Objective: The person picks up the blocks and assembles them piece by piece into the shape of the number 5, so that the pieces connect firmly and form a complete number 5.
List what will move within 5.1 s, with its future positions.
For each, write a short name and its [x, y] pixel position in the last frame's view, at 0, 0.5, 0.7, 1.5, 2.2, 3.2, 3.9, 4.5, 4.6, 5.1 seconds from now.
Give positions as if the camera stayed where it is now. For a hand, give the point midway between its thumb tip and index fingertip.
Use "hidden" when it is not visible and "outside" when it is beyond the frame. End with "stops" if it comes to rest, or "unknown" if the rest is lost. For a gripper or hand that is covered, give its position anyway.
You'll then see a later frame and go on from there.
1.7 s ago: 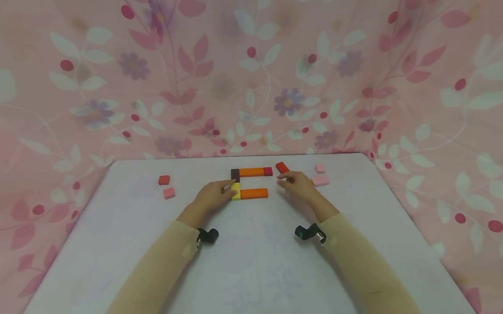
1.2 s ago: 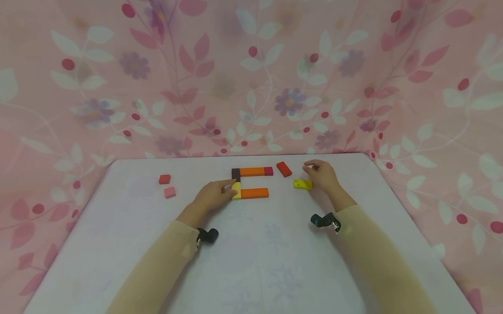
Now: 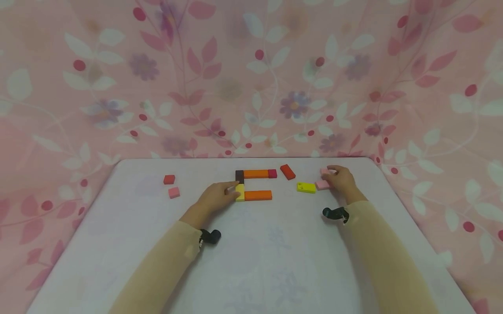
small light pink square block: [325, 172] [324, 172] [324, 172] [317, 176] [297, 186] [278, 194] stops
right hand: [326, 171] [325, 172] [325, 173] [318, 173] [296, 186] [276, 195] stops

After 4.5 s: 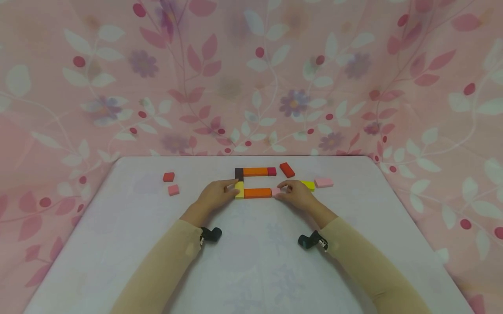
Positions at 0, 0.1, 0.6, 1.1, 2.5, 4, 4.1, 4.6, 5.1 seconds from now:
right hand: [275, 193] [275, 192] [275, 192] [274, 191] [264, 193] stops

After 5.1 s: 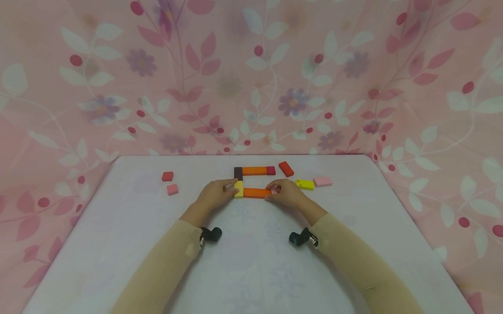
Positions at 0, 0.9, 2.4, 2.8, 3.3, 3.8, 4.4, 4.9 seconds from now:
right hand: [263, 195] [268, 190] [274, 193] [273, 193] [274, 193] [273, 192] [276, 191] [291, 185]

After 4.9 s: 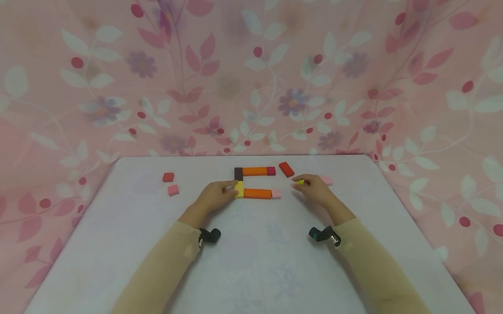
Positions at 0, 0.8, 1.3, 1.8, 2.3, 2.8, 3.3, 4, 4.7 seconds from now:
bright yellow rectangular block: [302, 183] [304, 188] [297, 202] [290, 208] [289, 209] [286, 208] [283, 208] stops
right hand: [291, 185] [307, 188] [300, 202] [293, 210] [290, 208] [287, 210] [283, 209] stops

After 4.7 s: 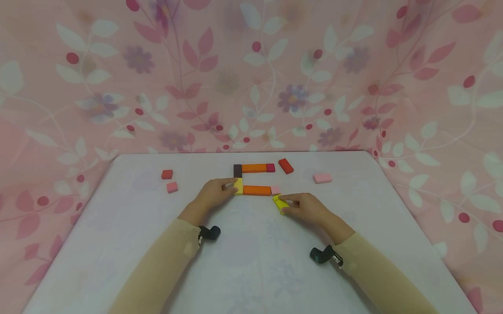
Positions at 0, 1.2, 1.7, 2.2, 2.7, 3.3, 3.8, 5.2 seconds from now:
light pink rectangular block: [322, 178] [322, 178] [322, 178] [322, 178] [322, 178] [322, 178] [322, 178] [306, 207]
right hand: [278, 206] [278, 206] [278, 206] [281, 204] [302, 190] [321, 174] [321, 178] [304, 207]

